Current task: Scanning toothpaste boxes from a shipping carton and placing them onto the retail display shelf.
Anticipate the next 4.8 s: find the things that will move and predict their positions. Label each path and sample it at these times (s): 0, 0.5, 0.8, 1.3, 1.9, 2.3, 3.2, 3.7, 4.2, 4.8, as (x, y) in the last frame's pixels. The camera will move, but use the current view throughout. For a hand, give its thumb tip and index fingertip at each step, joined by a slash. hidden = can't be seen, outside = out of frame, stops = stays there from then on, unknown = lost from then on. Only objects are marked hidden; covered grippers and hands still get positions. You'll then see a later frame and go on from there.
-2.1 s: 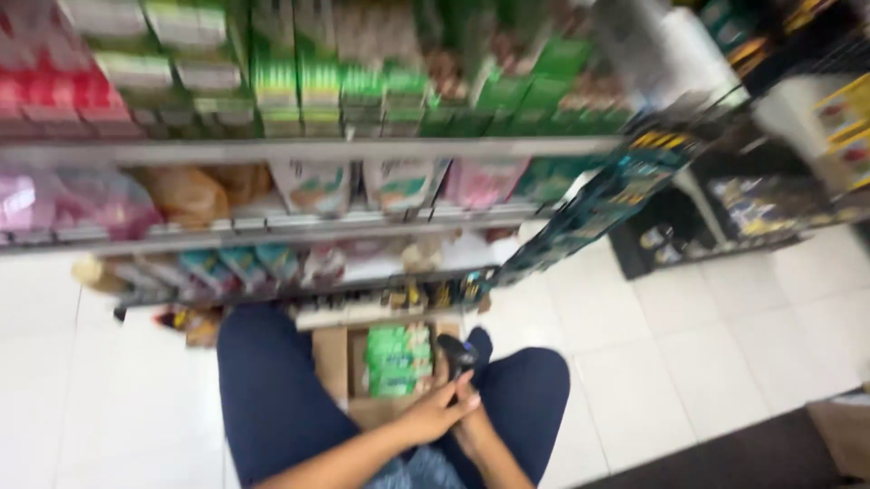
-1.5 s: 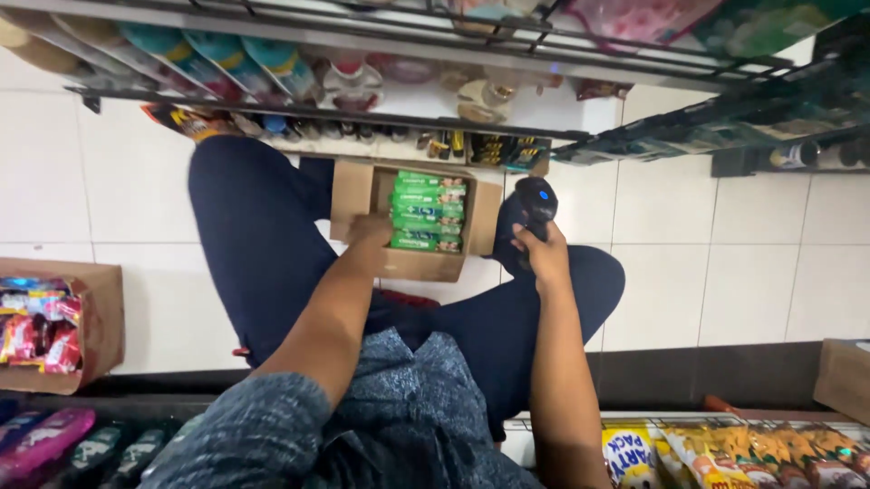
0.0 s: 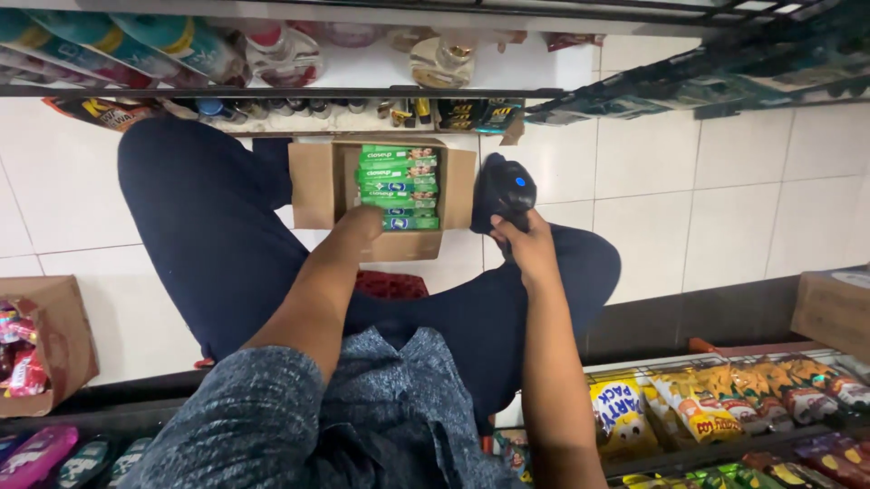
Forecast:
black handheld barcode scanner: (513, 190) (514, 195) (509, 192) (499, 194) (462, 234) (466, 216) (432, 217) (391, 261) (386, 264) (413, 207)
green Closeup toothpaste box: (404, 221) (405, 223) (406, 222) (420, 225) (384, 234) (398, 232) (348, 196) (332, 178) (341, 179) (375, 214)
left hand: (375, 218)/(377, 216) (378, 222)/(374, 217) (375, 223)/(379, 214) (417, 208)/(427, 216) (351, 209)/(373, 194) (377, 243)/(395, 209) (348, 161)/(353, 158) (342, 155)/(336, 136) (351, 162)/(346, 142) (378, 184)/(401, 196)
right hand: (493, 221)/(500, 209) (495, 225)/(499, 210) (493, 224)/(498, 216) (483, 221)/(488, 212) (432, 268)/(442, 237) (443, 241)/(447, 214) (422, 240)/(427, 231) (403, 277)/(404, 250) (400, 274)/(399, 249) (405, 244)/(422, 201)

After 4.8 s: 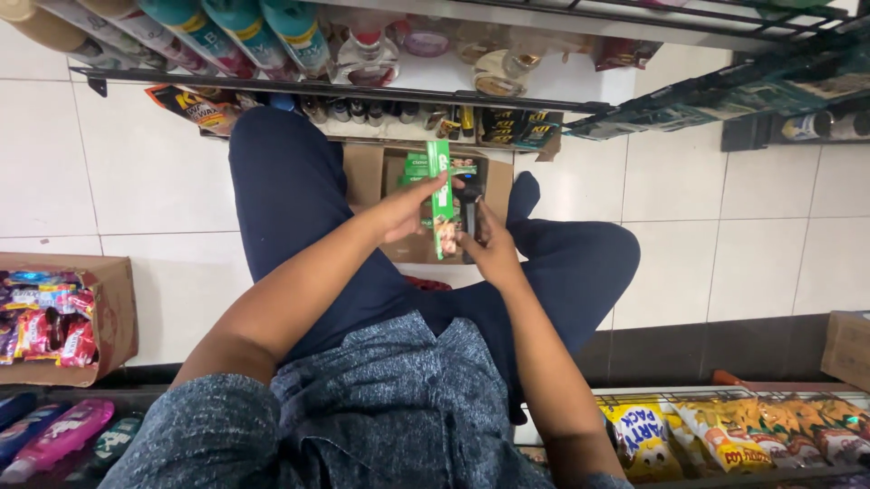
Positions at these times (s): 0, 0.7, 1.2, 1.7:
black handheld barcode scanner: (468, 201) (420, 172) (440, 210) (465, 194)
green Closeup toothpaste box: (442, 198) (437, 192) (447, 198) (517, 174)
left hand: (444, 173)/(460, 188) (437, 164)/(455, 167) (434, 172)/(452, 175) (477, 141)/(498, 140)
right hand: (459, 235)/(476, 197) (436, 259)/(453, 196) (472, 236)/(486, 210) (564, 255)/(587, 222)

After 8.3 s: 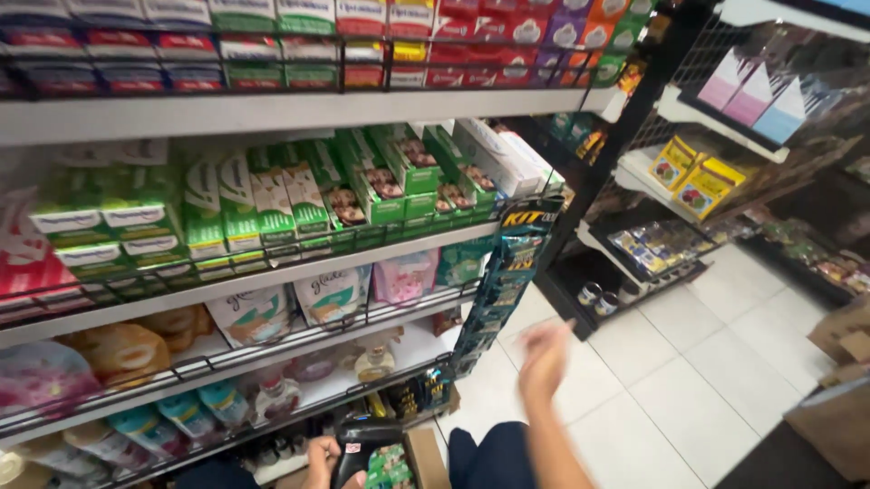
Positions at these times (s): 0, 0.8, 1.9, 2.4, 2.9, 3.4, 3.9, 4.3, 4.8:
black handheld barcode scanner: (360, 446) (443, 438) (425, 474) (425, 472) (419, 440) (401, 451) stops
green Closeup toothpaste box: hidden hidden outside outside (377, 474) (344, 467) (365, 467) (368, 477) (366, 481)
left hand: (364, 472)/(337, 450) (379, 456)/(380, 444) outside outside outside/(355, 477) outside/(361, 463) outside/(362, 465) outside/(355, 473) (373, 488)/(358, 478)
right hand: (556, 333)/(529, 341) (434, 451)/(437, 456) outside/(429, 484) outside/(429, 479) (419, 463)/(422, 456) (410, 467)/(407, 450) (409, 468)/(408, 449) (408, 461)/(408, 443) (420, 470)/(419, 445)

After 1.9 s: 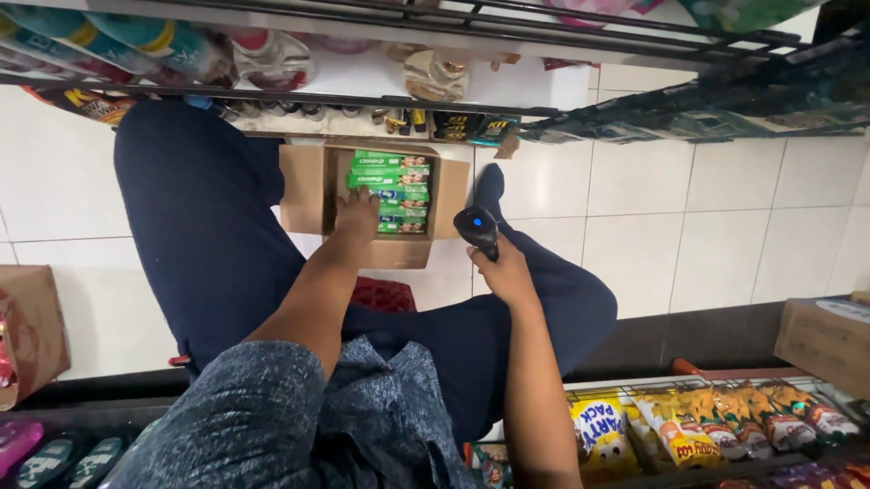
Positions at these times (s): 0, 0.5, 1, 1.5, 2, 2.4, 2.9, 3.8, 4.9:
black handheld barcode scanner: (477, 228) (479, 229) (487, 188) (461, 193) (468, 202) (471, 200) (468, 190) (406, 181) (412, 153)
green Closeup toothpaste box: (390, 196) (393, 206) (422, 194) (387, 175) (409, 173) (408, 184) (405, 187) (421, 197) (417, 192)
left hand: (370, 215)/(373, 198) (382, 220)/(376, 211) (390, 228)/(395, 183) (399, 216)/(408, 177) (406, 206)/(406, 168) (406, 210)/(394, 170) (411, 202)/(397, 177) (420, 202)/(431, 201) (422, 202)/(418, 182)
right hand: (469, 249)/(477, 238) (471, 250)/(480, 236) (476, 214)/(482, 205) (465, 214)/(469, 194) (465, 218)/(472, 197) (467, 213)/(476, 193) (473, 219)/(484, 192) (420, 240)/(421, 198) (438, 226)/(426, 206)

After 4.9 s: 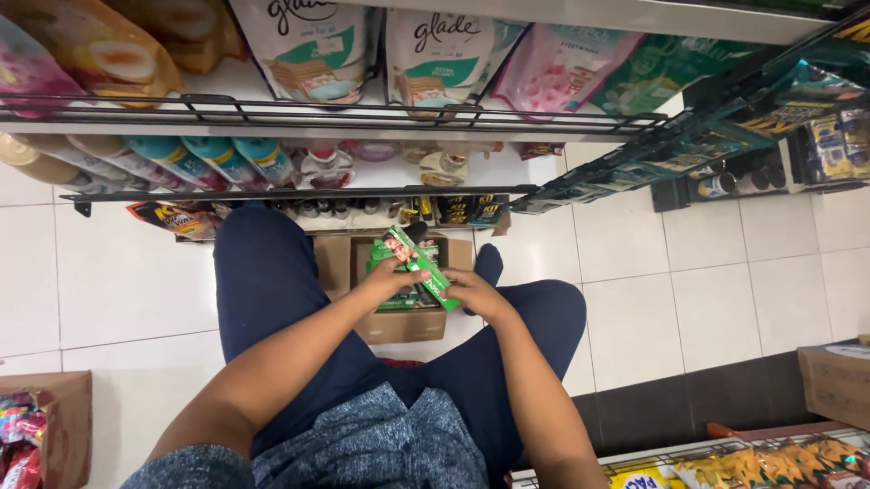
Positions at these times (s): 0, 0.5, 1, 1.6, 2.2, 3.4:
black handheld barcode scanner: (415, 235) (407, 227) (402, 232) (407, 238) (418, 258) (391, 288)
green Closeup toothpaste box: (421, 268) (422, 255) (435, 257) (456, 256) (449, 276) (440, 276)
left hand: (427, 274)/(422, 260) (418, 263)/(421, 256) (416, 260)/(420, 253) (423, 275)/(425, 264) (433, 299)/(430, 287) (408, 259)/(410, 271)
right hand: (443, 295)/(431, 279) (448, 273)/(446, 262) (468, 261)/(468, 251) (502, 242)/(501, 235) (456, 272)/(458, 251) (479, 319)/(483, 288)

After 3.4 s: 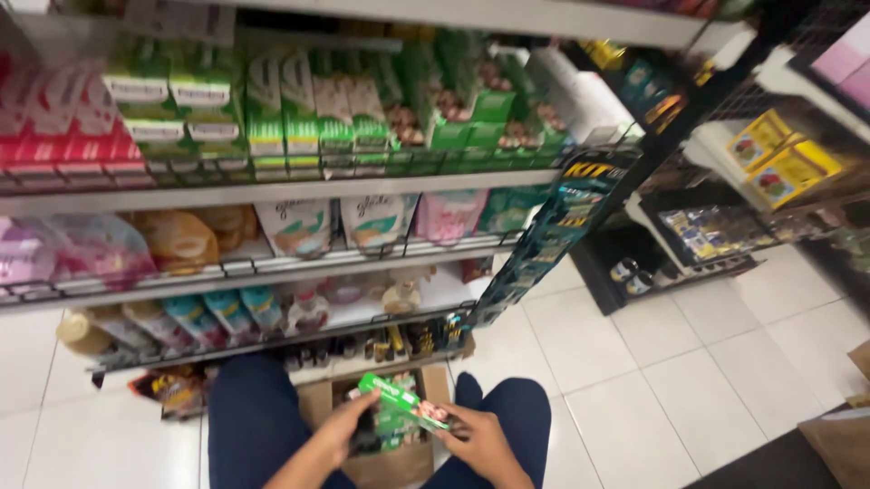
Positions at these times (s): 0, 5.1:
black handheld barcode scanner: (364, 428) (380, 331)
green Closeup toothpaste box: (405, 403) (525, 87)
left hand: (376, 396)/(380, 408) (378, 365)/(377, 365)
right hand: (442, 434)/(441, 404) (526, 107)/(516, 93)

